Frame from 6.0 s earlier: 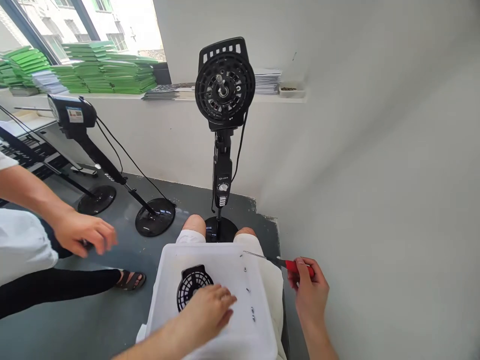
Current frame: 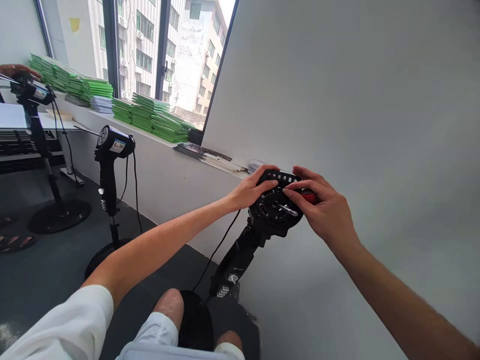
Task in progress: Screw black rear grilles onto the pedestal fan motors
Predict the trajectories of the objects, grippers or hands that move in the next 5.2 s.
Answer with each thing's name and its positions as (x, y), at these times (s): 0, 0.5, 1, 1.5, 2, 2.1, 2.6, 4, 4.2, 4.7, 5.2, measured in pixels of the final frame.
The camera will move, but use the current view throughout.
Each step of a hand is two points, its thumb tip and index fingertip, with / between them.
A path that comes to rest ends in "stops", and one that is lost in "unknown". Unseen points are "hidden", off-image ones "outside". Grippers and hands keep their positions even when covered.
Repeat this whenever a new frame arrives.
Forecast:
red-handled screwdriver: (309, 198) (308, 195) (305, 193) (312, 200) (307, 200) (334, 195) (320, 182) (312, 188) (315, 186) (316, 189) (332, 184)
left hand: (275, 181)/(279, 172) (278, 181)/(284, 174) (279, 181)/(284, 172) (277, 192)/(281, 186) (278, 189)/(283, 187) (278, 190)/(282, 187) (279, 189)/(283, 187) (279, 190)/(284, 188) (280, 190)/(285, 189) (279, 190)/(285, 188) (280, 189)/(289, 187)
right hand: (286, 189)/(286, 191) (283, 189)/(284, 192) (281, 189)/(282, 190) (279, 187)/(289, 166) (284, 184)/(290, 174) (316, 174)/(313, 175) (368, 133)/(374, 175) (350, 146)/(358, 185) (355, 144)/(362, 184) (365, 147)/(359, 192) (386, 148)/(351, 178)

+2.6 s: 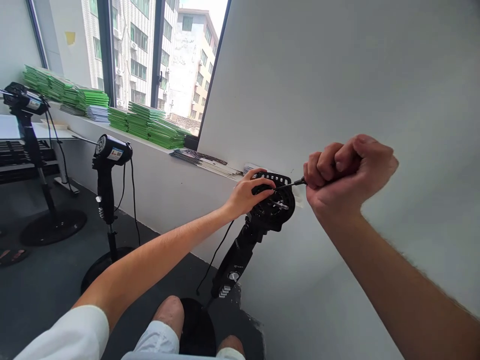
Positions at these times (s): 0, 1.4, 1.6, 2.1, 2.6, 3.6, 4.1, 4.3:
red-handled screwdriver: (303, 181) (297, 187) (299, 185) (300, 188) (313, 183) (305, 177) (299, 179) (304, 174)
left hand: (271, 190)/(274, 188) (271, 191)/(275, 189) (272, 191)/(276, 189) (272, 190)/(277, 188) (272, 189)/(280, 188) (268, 190)/(276, 187) (263, 189)/(272, 187) (261, 183)/(269, 172)
right hand: (336, 139)/(346, 174) (323, 150)/(334, 183) (327, 148)/(337, 182) (335, 150)/(335, 189) (351, 151)/(328, 177) (294, 183)/(317, 179) (290, 181)/(302, 177) (294, 171)/(311, 173)

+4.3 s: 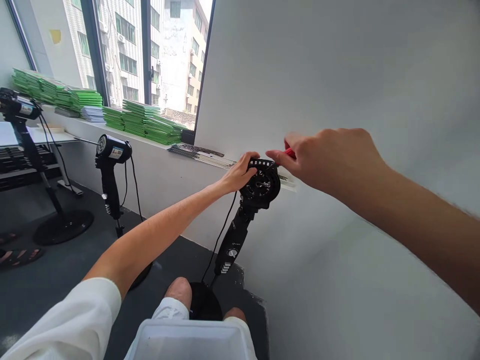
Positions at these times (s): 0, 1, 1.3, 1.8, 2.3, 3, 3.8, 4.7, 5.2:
left hand: (254, 168)/(261, 157) (262, 161)/(265, 160) (260, 161)/(264, 160) stops
right hand: (277, 153)/(294, 154) (280, 154)/(301, 159) (280, 157)/(298, 154) (279, 153)/(300, 158) (279, 157)/(300, 159) (282, 157)/(289, 151) (282, 160)/(298, 155) (284, 154)/(306, 161) (280, 160)/(292, 156)

